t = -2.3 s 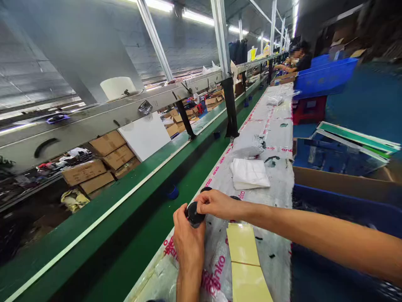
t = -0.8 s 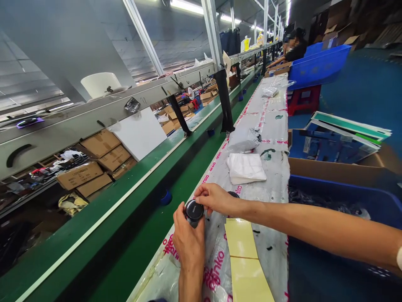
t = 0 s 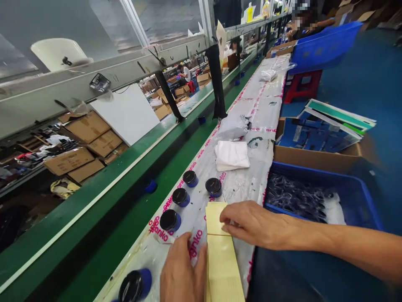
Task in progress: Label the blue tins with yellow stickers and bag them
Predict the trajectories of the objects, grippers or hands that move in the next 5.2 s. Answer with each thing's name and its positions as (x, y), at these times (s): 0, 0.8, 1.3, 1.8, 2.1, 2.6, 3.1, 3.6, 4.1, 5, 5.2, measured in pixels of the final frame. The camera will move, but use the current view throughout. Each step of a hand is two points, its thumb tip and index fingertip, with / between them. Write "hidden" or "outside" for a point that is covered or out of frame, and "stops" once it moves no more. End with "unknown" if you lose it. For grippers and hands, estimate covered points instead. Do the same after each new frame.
bundle of yellow sticker sheets: (220, 247) (223, 264) (222, 257) (219, 258) (219, 259) (219, 258) (219, 255) (219, 254) (219, 255) (220, 255) (220, 260)
left hand: (199, 241)/(191, 233) (213, 281)/(211, 278) (219, 277)/(204, 255) (223, 273)/(205, 248) (222, 271)/(204, 247) (223, 269)/(209, 246) (225, 269)/(210, 247) (223, 270)/(210, 247) (224, 270)/(209, 247) (223, 277)/(209, 248) (215, 280)/(201, 256)
right hand: (226, 225)/(222, 223) (233, 280)/(227, 274) (227, 258)/(225, 264) (230, 272)/(223, 268) (228, 273)/(222, 270) (231, 268)/(230, 272) (238, 273)/(232, 272) (231, 267)/(234, 275) (233, 267)/(234, 278) (233, 265)/(231, 267) (227, 262)/(226, 265)

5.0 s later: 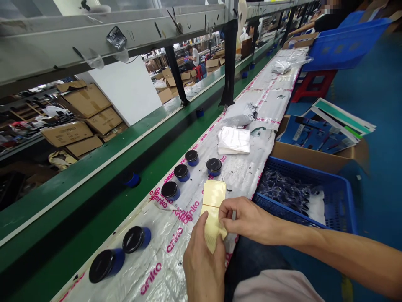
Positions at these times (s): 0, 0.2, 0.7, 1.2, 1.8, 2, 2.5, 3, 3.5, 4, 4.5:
bundle of yellow sticker sheets: (214, 220) (213, 223) (211, 231) stops
left hand: (215, 233)/(205, 213) (208, 234)/(198, 217) (181, 209)/(164, 195) (178, 196)/(167, 186) (174, 195)/(159, 188) (174, 196)/(160, 188) stops
right hand: (225, 224)/(223, 226) (220, 222)/(219, 225) (209, 210)/(208, 213) (192, 192)/(192, 195) (177, 191)/(179, 195) stops

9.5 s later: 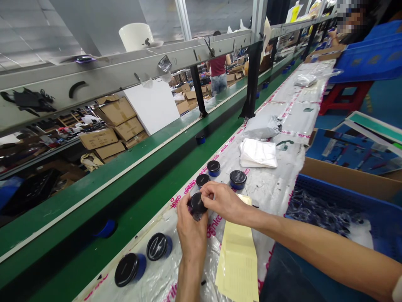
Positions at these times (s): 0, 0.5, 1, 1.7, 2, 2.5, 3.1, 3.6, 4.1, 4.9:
blue tin with black lid: (198, 205) (198, 206) (196, 205) (194, 204) (189, 198) stops
blue tin with black lid: (106, 227) (106, 227) (106, 227) (106, 227) (106, 227) (106, 227) (77, 244) (99, 263) (146, 270) (188, 277)
right hand: (207, 200)/(206, 203) (200, 202)/(204, 200) (199, 199)/(201, 194) (246, 190)/(240, 194) (251, 196)/(245, 199) (250, 201)/(248, 199) (246, 195)/(242, 198) (248, 199)/(245, 198) (249, 220)/(243, 220) (256, 263)/(248, 257)

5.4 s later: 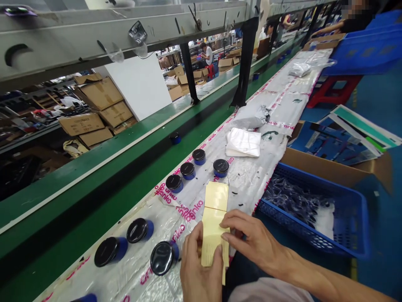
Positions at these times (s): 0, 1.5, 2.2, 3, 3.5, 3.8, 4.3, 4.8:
bundle of yellow sticker sheets: (215, 225) (214, 228) (213, 225) (214, 226) (213, 225) (214, 226) (214, 226) (214, 239)
left hand: (217, 241)/(202, 225) (218, 238)/(206, 222) (222, 239)/(211, 222) (220, 243)/(206, 223) (221, 243)/(212, 222) (220, 242)/(213, 222) (214, 246)/(203, 227) (174, 265)/(149, 252)
right hand: (225, 236)/(220, 232) (224, 242)/(217, 239) (227, 240)/(221, 241) (227, 241)/(218, 238) (226, 240)/(223, 245) (228, 242)/(222, 247) (228, 237)/(227, 246) (193, 248)/(195, 254)

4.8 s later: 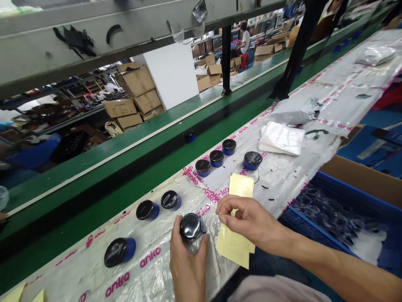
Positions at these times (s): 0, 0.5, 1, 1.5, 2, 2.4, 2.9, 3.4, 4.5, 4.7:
blue tin with black lid: (191, 227) (192, 230) (194, 226) (199, 222) stops
left hand: (200, 231)/(178, 216) (200, 231)/(184, 218) (203, 228)/(185, 221) (205, 222)/(189, 210) (202, 224)/(185, 210) (202, 223)/(186, 211) stops
right hand: (224, 219)/(225, 224) (213, 224)/(212, 229) (204, 222)/(203, 228) (209, 218)/(209, 223) (207, 218)/(206, 223) (205, 219)/(204, 223) (204, 218)/(204, 222) (205, 218)/(204, 222) (199, 218)/(199, 213) (197, 214)/(197, 210)

